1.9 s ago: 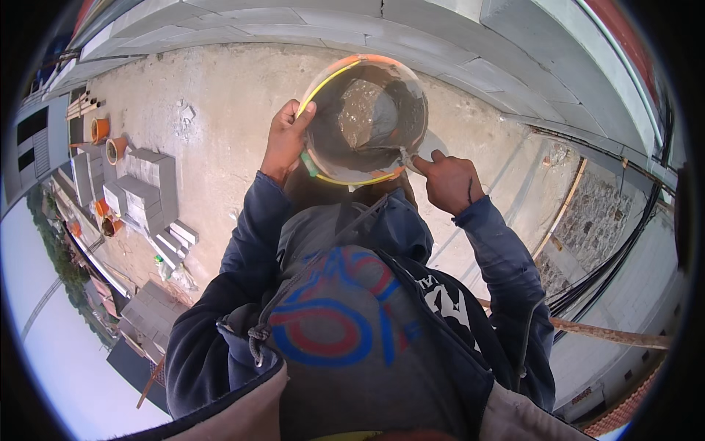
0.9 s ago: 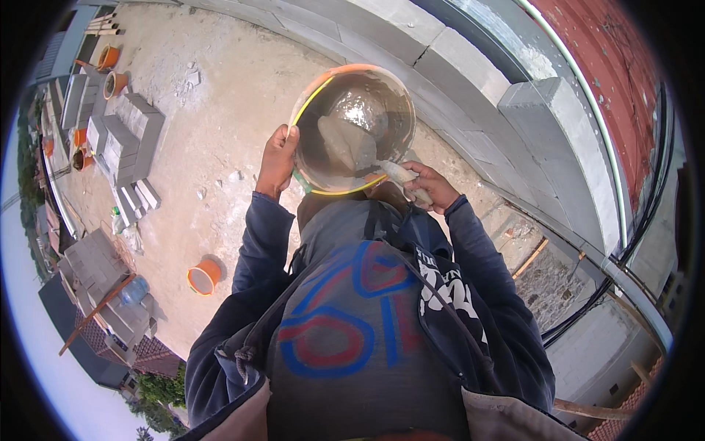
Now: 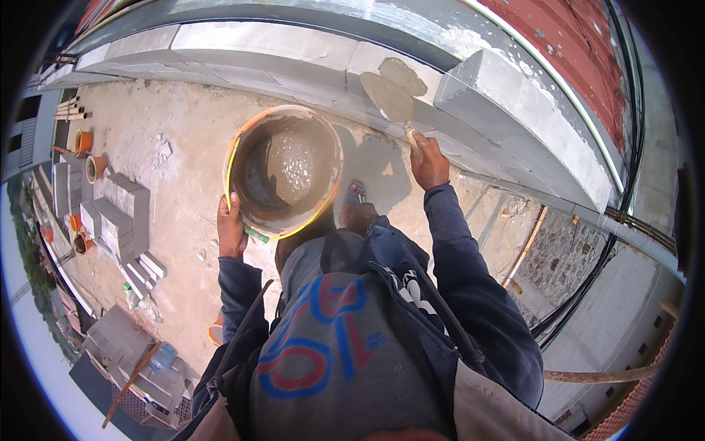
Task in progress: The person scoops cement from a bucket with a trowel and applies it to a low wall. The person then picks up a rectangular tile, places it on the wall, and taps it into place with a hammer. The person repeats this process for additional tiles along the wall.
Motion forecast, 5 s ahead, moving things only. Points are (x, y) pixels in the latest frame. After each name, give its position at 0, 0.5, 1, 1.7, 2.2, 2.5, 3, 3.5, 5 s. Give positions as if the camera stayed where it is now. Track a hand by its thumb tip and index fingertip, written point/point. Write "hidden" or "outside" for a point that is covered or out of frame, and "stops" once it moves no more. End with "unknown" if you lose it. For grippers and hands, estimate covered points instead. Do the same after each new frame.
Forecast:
orange mortar bucket with yellow handle: (284, 172) (285, 168) (302, 173) (299, 174) (290, 166) (285, 172) (276, 173) (293, 175) (281, 177)
wooden-handled trowel: (398, 111) (382, 145) (338, 193) (311, 208) (382, 83) (335, 48) (306, 46) (321, 198) (259, 29)
left hand: (234, 195)/(241, 188) (236, 189)/(244, 191) (266, 179)/(269, 197) (252, 183)/(265, 195) (242, 186)/(249, 202) (245, 193)/(251, 210) (237, 197)/(247, 209) (253, 188)/(256, 208) (247, 204)/(259, 213)
right hand: (414, 151)/(414, 132) (400, 174)/(394, 156) (372, 201)/(356, 186) (338, 215)/(327, 208) (415, 124)/(406, 106) (369, 74)/(368, 53) (343, 77)/(333, 54) (352, 206)/(337, 189) (283, 38)/(281, 23)

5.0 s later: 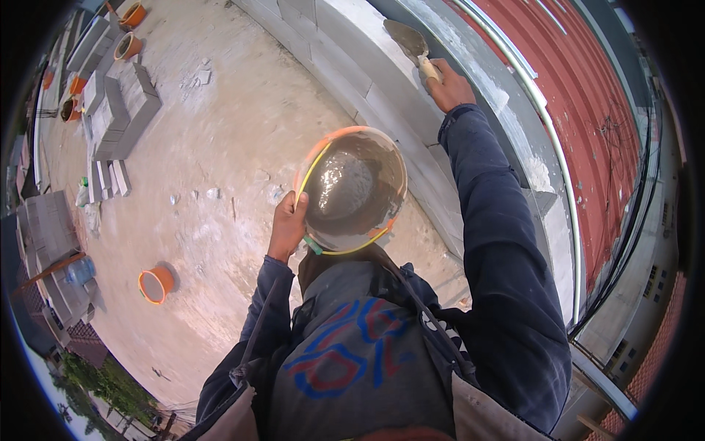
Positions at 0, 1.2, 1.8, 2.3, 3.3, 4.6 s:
orange mortar bucket with yellow handle: (351, 190) (384, 206) (391, 204) (389, 209) (385, 198) (382, 195)
wooden-handled trowel: (416, 52) (414, 220) (424, 207) (387, 240) (583, 218) (587, 229)
left hand: (304, 194)/(306, 209) (351, 196)/(336, 212) (357, 191)/(341, 208) (363, 195)/(347, 212) (337, 181)/(335, 196) (337, 183)/(333, 198)
right hand: (431, 78)/(434, 63) (428, 244)/(430, 229) (445, 224)/(441, 209) (401, 256)/(400, 239) (582, 265)/(589, 246) (611, 240)/(613, 233)

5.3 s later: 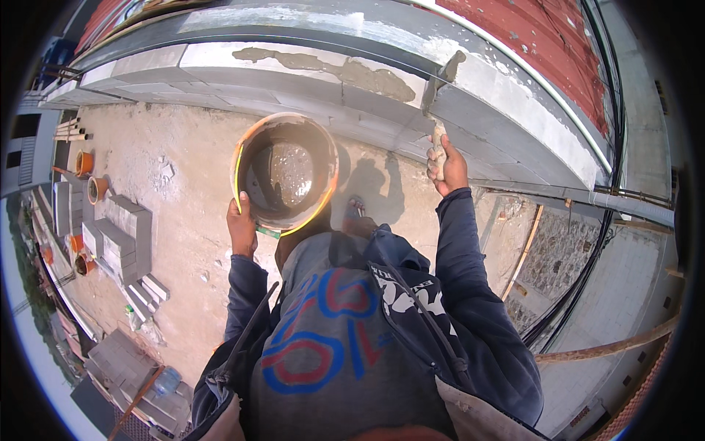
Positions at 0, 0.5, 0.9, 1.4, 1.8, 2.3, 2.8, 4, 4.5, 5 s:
orange mortar bucket with yellow handle: (285, 173) (291, 173) (307, 172) (272, 187) (289, 189) (326, 185) hidden hidden hidden hidden
wooden-handled trowel: (432, 112) (451, 169) (317, 184) (257, 215) (257, 215) hidden hidden hidden hidden hidden
left hand: (242, 194)/(252, 199) (251, 193)/(260, 195) (256, 195)/(275, 191) (233, 213)/(260, 203) (281, 310)/(286, 317) (287, 354)/(295, 356) (171, 305)/(178, 300) (114, 273)/(120, 271) (99, 254)/(109, 260) (96, 236)/(107, 240)
right hand: (442, 136)/(428, 140) (473, 198)/(464, 192) (338, 209)/(339, 189) (295, 187)/(298, 190) (292, 191)/(297, 189) (329, 200)/(339, 196) (230, 208)/(232, 203) (99, 216)/(106, 207) (92, 228)/(95, 221) (88, 216)/(88, 205)

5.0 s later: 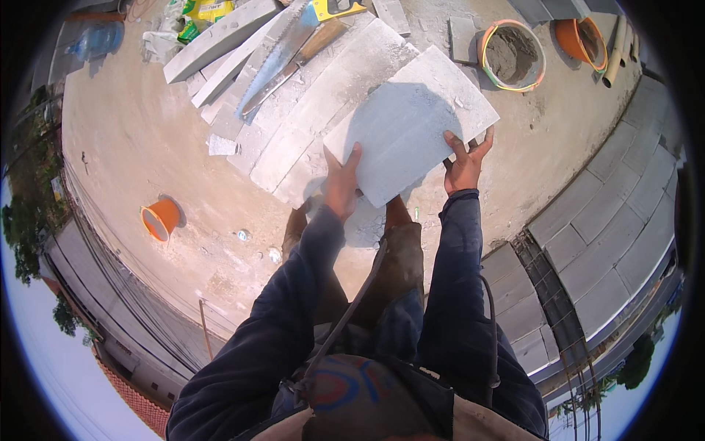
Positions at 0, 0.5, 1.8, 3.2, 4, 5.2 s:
short gray concrete block: (410, 125) (367, 180) (399, 156) stops
long gray concrete block: (319, 163) (319, 163) (310, 213) (313, 216) (310, 217) (286, 325)
left hand: (359, 144)/(337, 142) (350, 198)/(355, 197) (243, 260)/(259, 255) (248, 261)/(275, 260) (254, 261)/(273, 265) (298, 333)/(319, 326)
right hand: (447, 135)/(487, 124) (392, 160)/(441, 150) (365, 114)/(382, 113) (342, 129)/(366, 121) (314, 175)/(353, 157) (261, 336)/(280, 334)

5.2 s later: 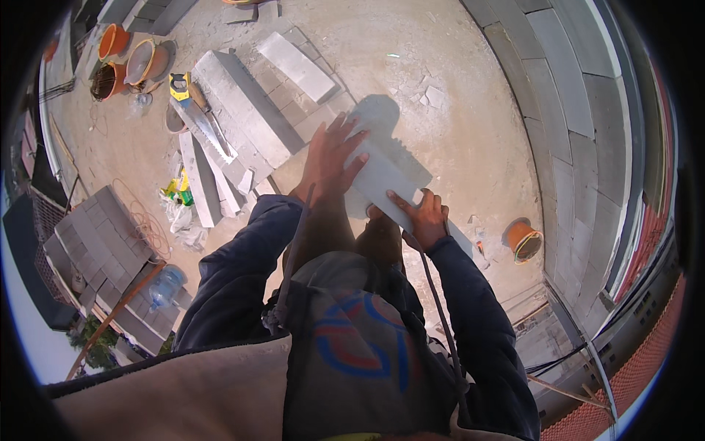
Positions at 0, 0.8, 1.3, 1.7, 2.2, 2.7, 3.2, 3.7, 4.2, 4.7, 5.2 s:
long gray concrete block: (380, 182) (470, 291) (504, 277) (556, 266) (586, 285) (621, 277) (619, 274) (621, 269) (622, 268) (622, 276) (622, 280)
left hand: (366, 158)/(365, 131) (325, 199)/(313, 188) (540, 151)/(545, 138) (570, 247)/(575, 226) (585, 223)/(575, 227) (623, 223)/(616, 227) (627, 217)/(620, 220) (624, 209)/(619, 214) (629, 216)/(624, 214) (627, 234)/(628, 226) (624, 234)/(625, 228)
right hand: (393, 225)/(391, 196) (455, 316)/(477, 293) (472, 304)/(491, 294) (516, 282)/(530, 270) (584, 300)/(594, 285) (616, 287)/(623, 279) (616, 284)/(624, 276) (617, 282)/(623, 274) (614, 275)/(608, 291) (612, 293)/(604, 296) (610, 300)/(607, 310)

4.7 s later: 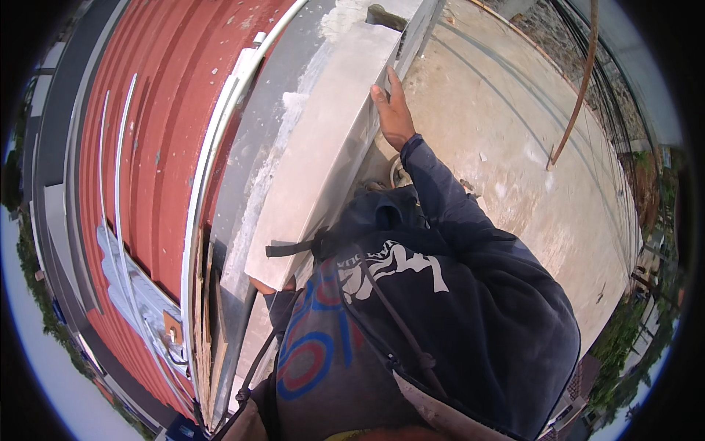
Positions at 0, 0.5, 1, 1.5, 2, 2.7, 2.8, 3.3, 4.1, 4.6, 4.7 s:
long gray concrete block: (322, 149) (325, 137) (320, 147) (339, 132) (317, 172) (315, 168) (315, 168) hidden hidden hidden hidden
left hand: (277, 253)/(265, 244) (283, 245)/(272, 238) (261, 246)/(265, 234) (312, 249)/(296, 237) (313, 234)/(286, 224) (340, 246)/(313, 247) (356, 262)/(335, 259) (441, 365)/(437, 365) (399, 374)/(400, 373) (359, 436)/(360, 433) outside/(355, 440)
right hand: (370, 90)/(393, 70) (383, 44)/(406, 12) (386, 38)/(400, 12) (431, 57)/(441, 44) (393, 64)/(343, 38) (379, 181)/(347, 177) (386, 203)/(356, 203) (359, 290)/(355, 281) (332, 425)/(333, 426) (277, 387)/(276, 382) (278, 388)/(277, 383)

